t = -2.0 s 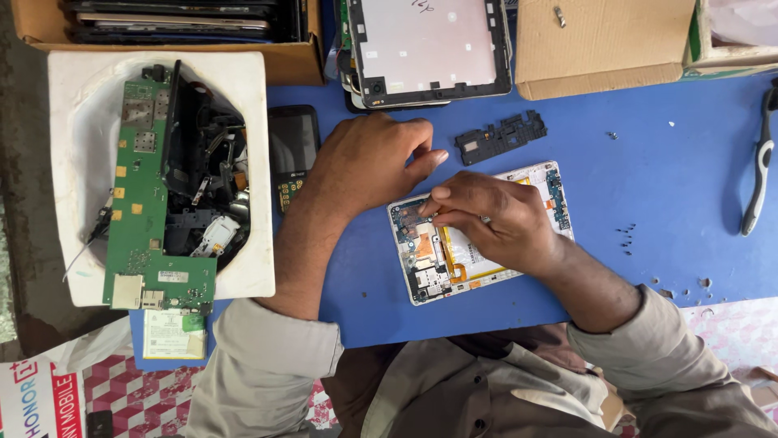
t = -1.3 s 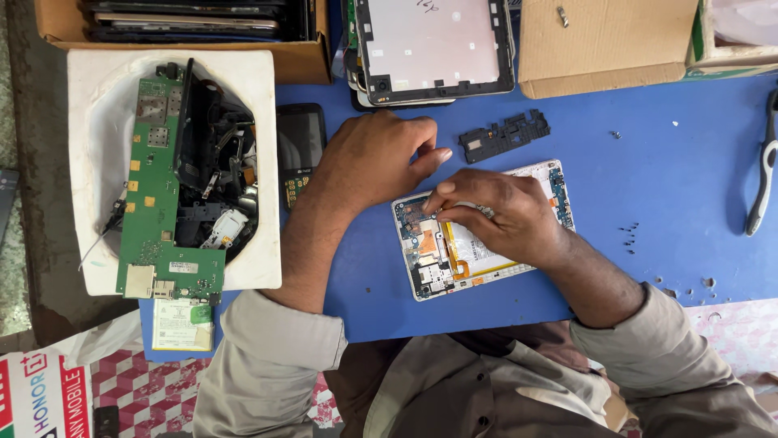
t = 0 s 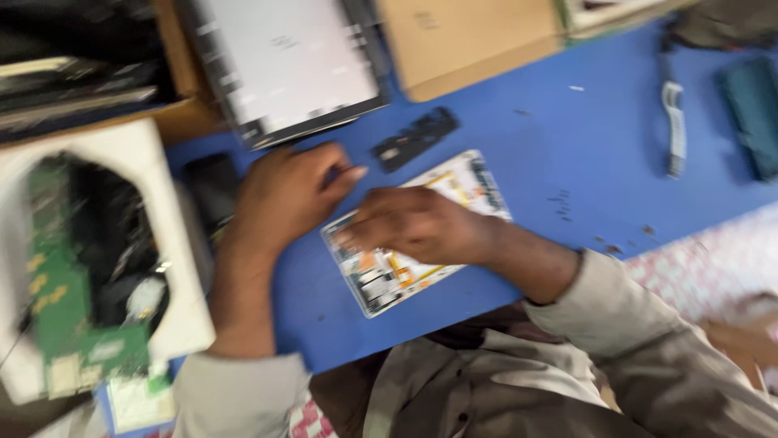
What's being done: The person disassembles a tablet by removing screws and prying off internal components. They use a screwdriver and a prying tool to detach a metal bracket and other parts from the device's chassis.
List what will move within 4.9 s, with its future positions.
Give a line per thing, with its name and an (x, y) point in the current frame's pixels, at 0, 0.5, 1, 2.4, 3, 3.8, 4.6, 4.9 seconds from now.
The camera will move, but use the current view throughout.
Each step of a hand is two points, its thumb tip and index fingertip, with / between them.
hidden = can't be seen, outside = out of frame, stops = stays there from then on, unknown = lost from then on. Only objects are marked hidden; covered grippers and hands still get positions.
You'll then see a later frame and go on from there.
orange precision screwdriver: hidden (384, 224) (381, 202) (409, 144) (361, 205) (333, 210) (324, 235) hidden
left hand: (361, 174)/(338, 177) (361, 180)/(334, 183) (357, 183)/(334, 184) (347, 200)/(342, 181) (328, 160)/(314, 168) (324, 153)/(313, 159) (340, 125)/(325, 128) unknown
right hand: (373, 245)/(351, 242) (381, 233)/(355, 211) (385, 216)/(368, 170) (397, 159)/(417, 101) (362, 214)/(352, 174) (334, 216)/(316, 184) (316, 241)/(293, 228) (309, 199)/(291, 180)

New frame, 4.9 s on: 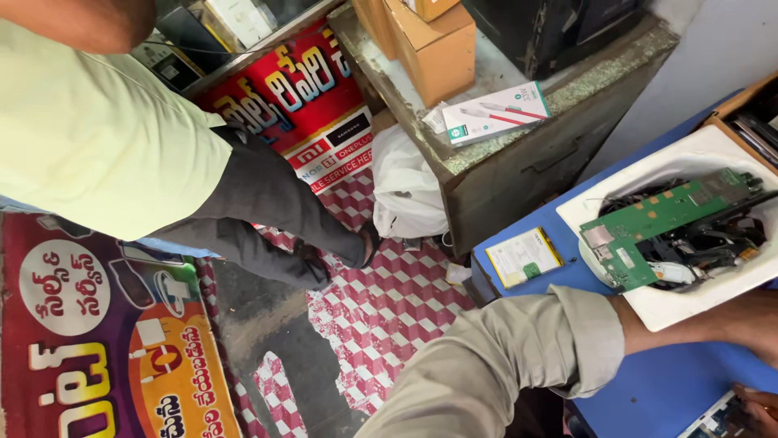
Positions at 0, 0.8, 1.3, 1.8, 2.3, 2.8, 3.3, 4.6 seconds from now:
orange precision screwdriver: hidden hidden outside outside (777, 410) outside outside hidden
right hand: (710, 366)/(745, 354) (742, 377)/outside (760, 391)/outside outside (763, 401)/outside (738, 437)/(761, 419) (737, 401)/outside (742, 431)/(775, 395)

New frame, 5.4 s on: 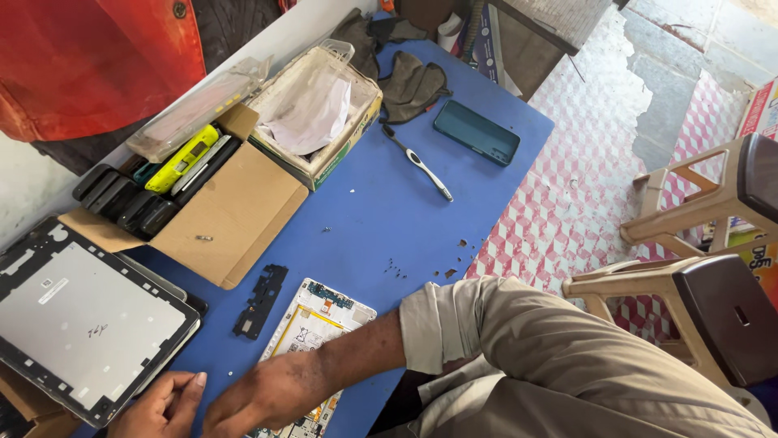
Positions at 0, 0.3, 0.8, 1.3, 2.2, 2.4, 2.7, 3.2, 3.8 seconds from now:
orange precision screwdriver: hidden hidden (193, 436) hidden hidden hidden hidden (217, 422) hidden
left hand: (206, 375)/(195, 382) (205, 375)/(191, 389) (188, 367)/(173, 381) (199, 367)/(181, 379) (200, 367)/(182, 384) (201, 366)/(188, 377) (183, 380)/(163, 405) (187, 389)/(169, 411) (191, 389)/(173, 412)
right hand: (246, 429)/outside (239, 434)/outside (248, 414)/outside (241, 421)/(206, 429) outside (229, 428)/outside (220, 428)/outside (222, 434)/(183, 428) (219, 434)/outside

